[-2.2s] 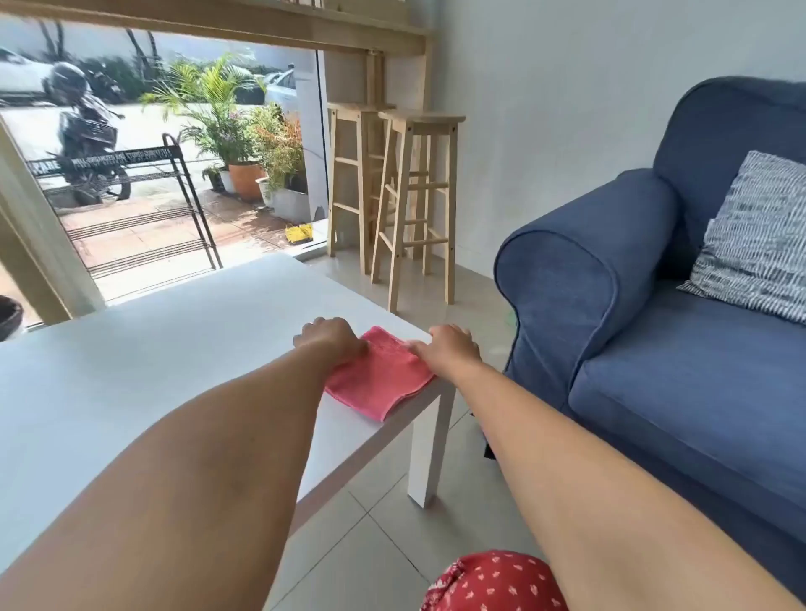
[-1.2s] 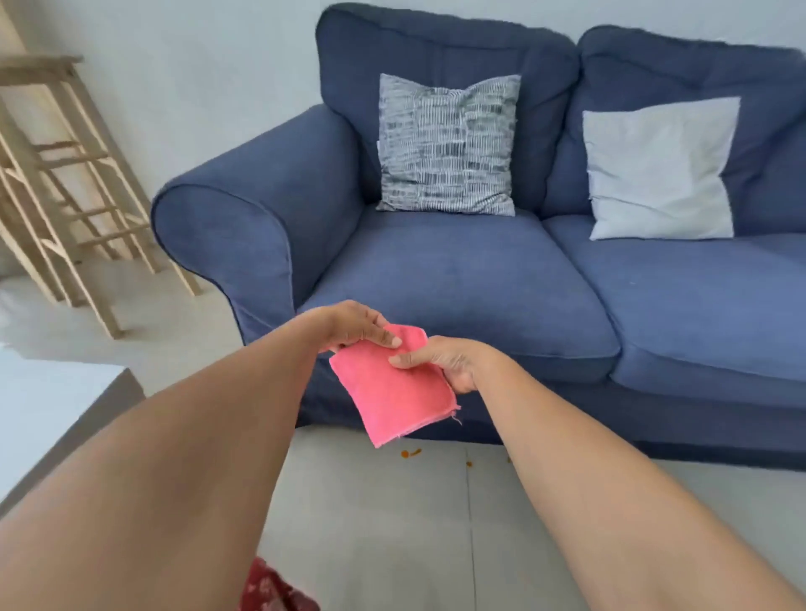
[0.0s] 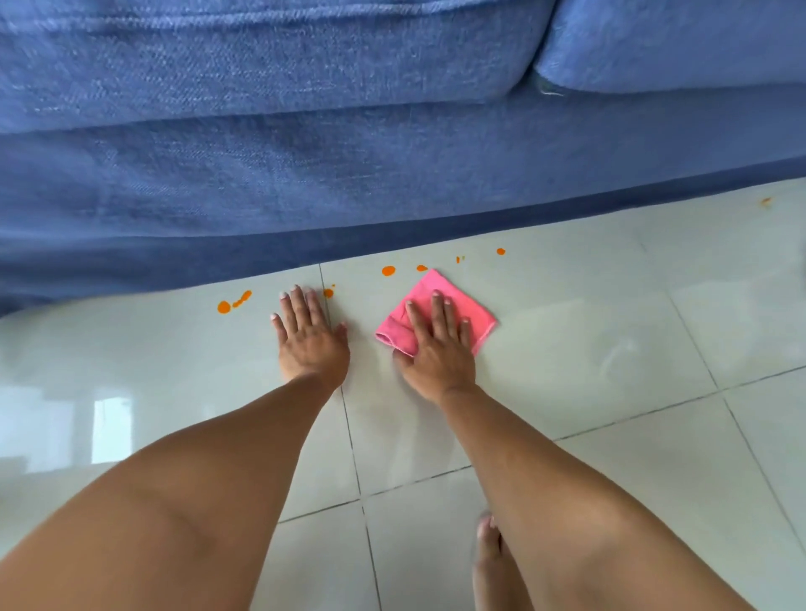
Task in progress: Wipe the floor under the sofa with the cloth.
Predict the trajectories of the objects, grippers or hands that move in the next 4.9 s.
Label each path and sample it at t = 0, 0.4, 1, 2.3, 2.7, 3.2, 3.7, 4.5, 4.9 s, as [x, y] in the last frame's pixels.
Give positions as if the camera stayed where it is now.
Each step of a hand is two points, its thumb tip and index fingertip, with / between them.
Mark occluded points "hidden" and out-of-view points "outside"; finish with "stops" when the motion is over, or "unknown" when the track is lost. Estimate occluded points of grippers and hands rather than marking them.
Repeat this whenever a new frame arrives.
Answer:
pink cloth: [436, 317] [552, 312] [442, 270] [465, 285] [393, 323] [388, 330] [382, 287] [321, 305] [245, 265]
left hand: [336, 318]/[303, 288] [325, 325]/[297, 295] [322, 328]/[298, 295] [313, 334]/[300, 297] [313, 334]/[300, 298] [313, 335]/[300, 298] [303, 342]/[297, 307] [181, 347]/[146, 320] [174, 346]/[148, 318]
right hand: [399, 348]/[413, 304] [516, 309]/[537, 288] [425, 298]/[420, 267] [446, 312]/[444, 279] [386, 359]/[371, 324] [374, 368]/[364, 330] [362, 317]/[363, 285] [311, 341]/[298, 310] [216, 290]/[217, 258]

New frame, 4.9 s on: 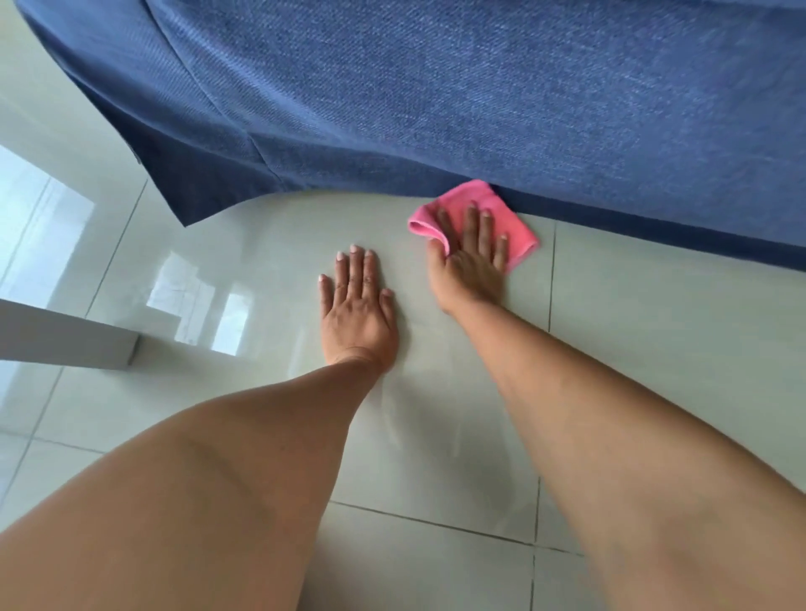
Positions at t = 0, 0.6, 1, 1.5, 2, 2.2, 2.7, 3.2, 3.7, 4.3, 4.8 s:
pink cloth: [475, 227] [468, 241] [554, 268] [561, 304] [521, 353] [608, 292] [776, 339] outside outside [763, 352] [621, 323]
left hand: [381, 290]/[363, 251] [374, 289]/[360, 251] [373, 291]/[361, 250] [374, 290]/[361, 251] [376, 288]/[362, 251] [380, 290]/[362, 251] [553, 288]/[541, 244] [582, 304]/[569, 260] [685, 314]/[674, 266] [648, 311]/[655, 266] [538, 288]/[525, 246]
right hand: [437, 244]/[446, 209] [436, 274]/[433, 234] [515, 304]/[523, 258] [528, 343]/[522, 298] [499, 398]/[481, 349] [566, 309]/[581, 267] [722, 341]/[745, 308] [793, 383]/[801, 340] outside [739, 390]/[719, 341] [589, 361]/[582, 312]

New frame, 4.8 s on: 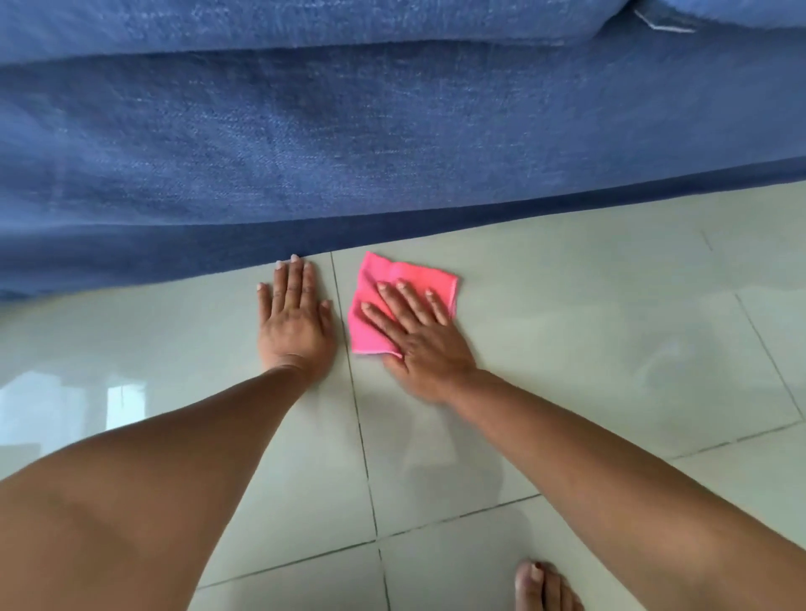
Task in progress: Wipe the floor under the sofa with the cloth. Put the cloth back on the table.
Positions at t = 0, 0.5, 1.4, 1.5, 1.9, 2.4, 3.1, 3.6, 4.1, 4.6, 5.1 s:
pink cloth: [402, 306] [417, 264] [294, 333] [344, 288] [208, 336] [222, 314] [315, 387] hidden hidden hidden hidden
left hand: [321, 299]/[303, 263] [304, 302]/[285, 264] [134, 334]/[102, 305] [133, 335]/[102, 305] [126, 335]/[103, 304] [133, 334]/[111, 304] [160, 382]/[164, 359] unknown
right hand: [384, 349]/[371, 307] [385, 295]/[393, 252] [291, 381]/[263, 341] [329, 333]/[316, 290] [198, 392]/[172, 351] [202, 365]/[189, 318] [286, 334]/[298, 352] unknown

